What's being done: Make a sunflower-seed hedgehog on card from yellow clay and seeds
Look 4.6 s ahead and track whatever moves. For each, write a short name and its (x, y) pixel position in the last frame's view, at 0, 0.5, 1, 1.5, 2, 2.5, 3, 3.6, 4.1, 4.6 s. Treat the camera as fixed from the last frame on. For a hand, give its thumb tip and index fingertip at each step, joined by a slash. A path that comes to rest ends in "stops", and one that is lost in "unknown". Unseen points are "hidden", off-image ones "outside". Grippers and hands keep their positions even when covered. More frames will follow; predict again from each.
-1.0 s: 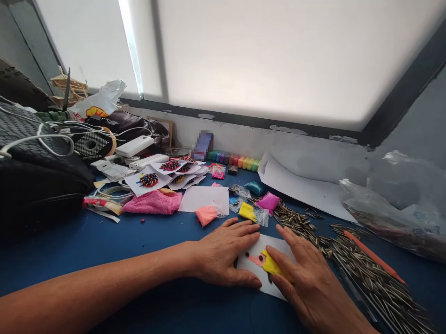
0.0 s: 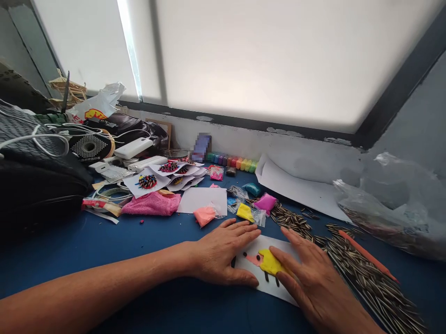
small plastic bag of yellow clay: (248, 214) (248, 214) (248, 214) (252, 215) (255, 196) (251, 192) (247, 195) stops
left hand: (261, 287)/(262, 234) (260, 291)/(263, 236) (260, 288)/(262, 237) (240, 225)/(251, 218) (259, 204)/(259, 195) (259, 206)/(261, 195) (261, 222)/(267, 226) (263, 226)/(261, 233) (264, 234)/(264, 227) (259, 236)/(260, 236)
right hand: (276, 270)/(269, 247) (281, 285)/(275, 251) (275, 303)/(265, 261) (289, 273)/(282, 245) (303, 263)/(294, 247) (297, 268)/(289, 252) (295, 266)/(285, 251) (313, 271)/(286, 252) (313, 272)/(285, 255) (298, 272)/(282, 255)

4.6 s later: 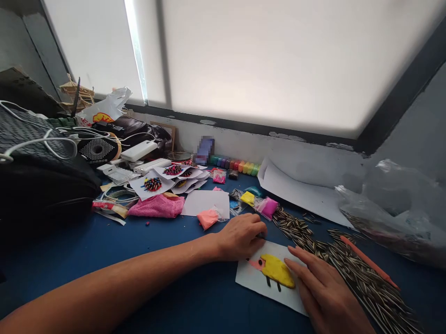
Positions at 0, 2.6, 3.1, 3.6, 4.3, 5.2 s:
left hand: (260, 240)/(262, 241) (277, 274)/(280, 250) (277, 281)/(283, 247) (277, 296)/(285, 252) (276, 303)/(284, 255) (274, 304)/(285, 255)

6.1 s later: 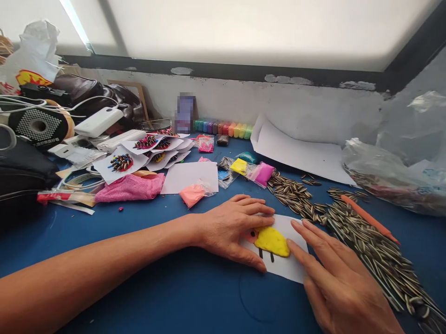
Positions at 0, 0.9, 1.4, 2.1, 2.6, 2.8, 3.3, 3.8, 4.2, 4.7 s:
striped sunflower seed: hidden hidden hidden hidden (281, 201) (280, 209) (282, 215) (282, 219) (278, 221) (260, 225)
left hand: (267, 274)/(280, 226) (262, 273)/(277, 223) (264, 275)/(277, 215) (267, 218)/(271, 199) (295, 217)/(288, 203) (300, 217)/(283, 218) (256, 206)/(263, 209) (259, 210)/(265, 211) (260, 216)/(265, 211) (263, 218)/(267, 216)
right hand: (310, 267)/(285, 242) (282, 253)/(275, 230) (290, 243)/(283, 227) (270, 200)/(272, 186) (284, 198)/(279, 201) (283, 207)/(278, 212) (285, 215)/(282, 224) (287, 220)/(281, 226) (284, 222)/(281, 229) (269, 226)/(258, 230)

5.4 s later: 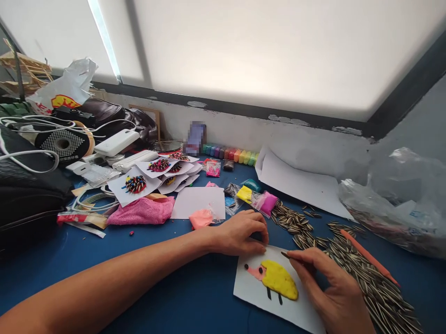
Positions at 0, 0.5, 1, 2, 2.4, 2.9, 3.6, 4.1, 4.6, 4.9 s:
striped sunflower seed: (285, 254) (286, 253) (273, 257) (271, 256) (266, 253) (260, 257) (261, 257) stops
left hand: (265, 251)/(265, 247) (262, 241)/(263, 244) (261, 240)/(262, 243) (253, 306)/(273, 248) (253, 305)/(272, 246) (255, 306)/(271, 247) (256, 306)/(269, 256) (257, 304)/(271, 259) (256, 301)/(269, 261) (256, 303)/(268, 259)
right hand: (293, 259)/(286, 258) (294, 258)/(287, 257) (279, 261)/(269, 260) (277, 257)/(270, 258) (272, 255)/(265, 255) (268, 261)/(260, 260) (266, 261)/(258, 261) stops

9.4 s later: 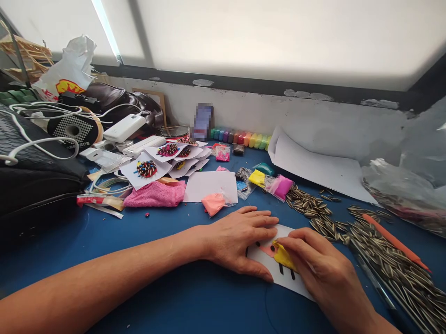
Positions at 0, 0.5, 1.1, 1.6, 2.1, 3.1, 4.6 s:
left hand: (271, 282)/(281, 241) (272, 285)/(281, 241) (272, 285)/(281, 242) (273, 285)/(280, 241) (276, 287)/(282, 242) (275, 290)/(291, 234) (279, 294)/(289, 243)
right hand: (286, 246)/(277, 248) (286, 244)/(276, 247) (284, 244)/(278, 248) (284, 244)/(277, 250) (285, 243)/(276, 253) (325, 228)/(315, 228) (304, 209)/(300, 214)

